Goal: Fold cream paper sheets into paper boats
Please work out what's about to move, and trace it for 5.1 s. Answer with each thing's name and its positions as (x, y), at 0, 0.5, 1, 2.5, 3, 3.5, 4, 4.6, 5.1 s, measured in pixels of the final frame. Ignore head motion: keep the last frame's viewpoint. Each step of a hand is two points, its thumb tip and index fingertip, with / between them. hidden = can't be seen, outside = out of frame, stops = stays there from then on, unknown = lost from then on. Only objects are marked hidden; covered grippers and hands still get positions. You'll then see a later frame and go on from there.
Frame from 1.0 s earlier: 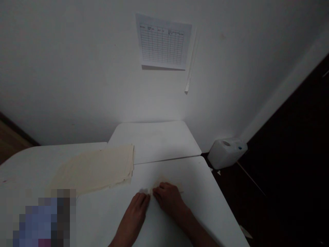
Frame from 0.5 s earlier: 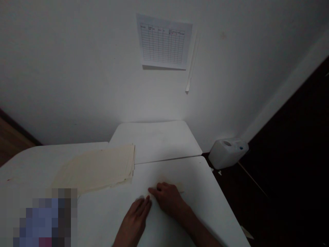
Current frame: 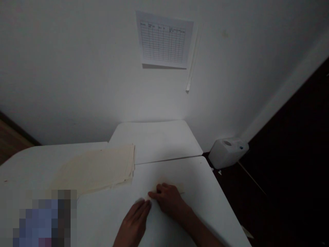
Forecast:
left hand: (140, 215)/(152, 204) (140, 215)/(153, 205) (142, 219)/(153, 207) (143, 221)/(149, 208) (143, 201)/(149, 194) (156, 193)/(157, 194) (154, 196)/(162, 188) (155, 197)/(167, 192) (157, 197)/(168, 196)
right hand: (155, 199)/(148, 195) (156, 198)/(150, 195) (156, 198)/(151, 192) (159, 203)/(153, 202) (171, 189)/(168, 182) (171, 190)/(166, 180) (170, 193)/(165, 193) (172, 197)/(165, 194) (171, 191)/(166, 189)

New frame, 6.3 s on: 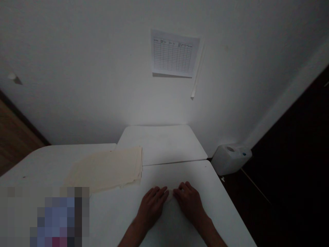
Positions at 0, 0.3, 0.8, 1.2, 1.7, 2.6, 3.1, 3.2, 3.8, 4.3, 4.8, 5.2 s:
folded cream paper sheet: (170, 194) (162, 194) (161, 193) (161, 193) (162, 192) (166, 188) (166, 196) (167, 196) (165, 201) (165, 202) (165, 205) (167, 204)
left hand: (159, 198)/(169, 193) (152, 204)/(152, 196) (151, 204)/(153, 203) (145, 205)/(152, 202) (146, 203)/(151, 197) (150, 196)/(159, 185) (160, 192)/(163, 182) (160, 192)/(163, 182) (153, 199)/(159, 186) (148, 204)/(166, 191) (151, 212)/(165, 197) (160, 210)/(166, 197)
right hand: (177, 193)/(174, 193) (176, 193)/(175, 196) (173, 198)/(172, 198) (173, 199)/(171, 196) (174, 194)/(171, 194) (172, 195)/(172, 184) (173, 189)/(170, 189) (173, 189)/(170, 188) (175, 193)/(171, 190) (177, 198)/(170, 194) (178, 205)/(170, 197) (174, 197)/(171, 196)

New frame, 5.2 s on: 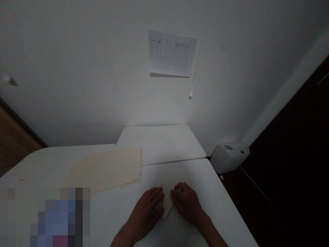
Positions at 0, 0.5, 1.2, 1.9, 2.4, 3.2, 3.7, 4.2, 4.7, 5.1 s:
left hand: (160, 209)/(166, 196) (159, 207)/(165, 197) (161, 190)/(161, 184) (162, 187)/(161, 194) (161, 196)/(164, 191) (161, 205)/(167, 201) (163, 202)/(168, 196) (164, 201)/(168, 189) stops
right hand: (174, 196)/(171, 195) (175, 194)/(173, 193) (174, 194)/(173, 195) (168, 190)/(167, 194) (173, 187)/(173, 191) (172, 192)/(171, 194) (176, 193)/(173, 195) (176, 196)/(167, 189) (178, 197)/(172, 193) (184, 205)/(176, 197)

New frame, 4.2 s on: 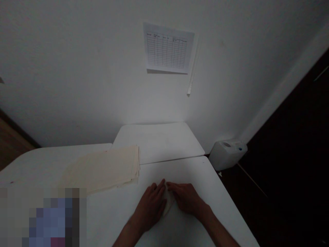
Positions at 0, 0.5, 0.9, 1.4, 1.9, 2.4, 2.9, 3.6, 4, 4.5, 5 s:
left hand: (163, 200)/(167, 187) (163, 200)/(167, 188) (165, 202)/(167, 188) (162, 210)/(165, 195) (162, 201)/(166, 189) (151, 211)/(156, 199) (155, 208)/(163, 198) (159, 208)/(168, 200) (161, 204)/(168, 196) (163, 200)/(168, 191) (161, 203)/(166, 193)
right hand: (175, 194)/(166, 188) (177, 196)/(171, 192) (183, 204)/(175, 195) (172, 191)/(174, 195) (169, 187)/(162, 180) (169, 187)/(164, 180) (169, 188)/(164, 182) (173, 197)/(169, 197) (180, 203)/(172, 203) (178, 205)/(173, 202) (173, 200)/(173, 202)

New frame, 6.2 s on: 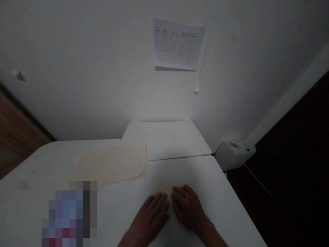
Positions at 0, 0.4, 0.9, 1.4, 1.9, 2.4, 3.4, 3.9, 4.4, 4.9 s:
folded cream paper sheet: (168, 193) (168, 194) (165, 194) (163, 194) (163, 196) (164, 197) (163, 198) (166, 199) stops
left hand: (164, 214)/(170, 205) (161, 207)/(168, 203) (156, 205)/(161, 199) (150, 204)/(155, 199) (152, 201)/(155, 200) (153, 198)/(154, 199) (152, 192)/(152, 195) (149, 203)/(166, 193) (157, 196)/(164, 195) (162, 193)/(165, 194)
right hand: (176, 202)/(172, 199) (177, 201)/(172, 198) (175, 198)/(172, 197) (176, 198)/(173, 198) (178, 196)/(173, 195) (178, 193)/(174, 191) (176, 189)/(174, 184) (176, 190)/(175, 186) (176, 189)/(175, 186) (179, 190)/(177, 185)

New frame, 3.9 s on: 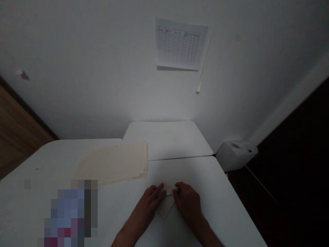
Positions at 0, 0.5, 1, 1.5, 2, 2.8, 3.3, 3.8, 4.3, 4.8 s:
left hand: (149, 203)/(167, 193) (158, 197)/(165, 195) (163, 193)/(165, 194) (162, 194)/(165, 198) (161, 195)/(165, 196) (157, 205)/(165, 198) (156, 206)/(163, 198) (154, 210)/(160, 199) (149, 216)/(155, 202) (155, 210)/(165, 196)
right hand: (177, 190)/(175, 186) (177, 190)/(175, 187) (180, 191)/(178, 185) (175, 204)/(168, 197) (181, 202)/(177, 198) (172, 191)/(165, 185) (167, 195)/(163, 181) (167, 195)/(163, 181) (168, 195)/(164, 181) (167, 194)/(167, 184)

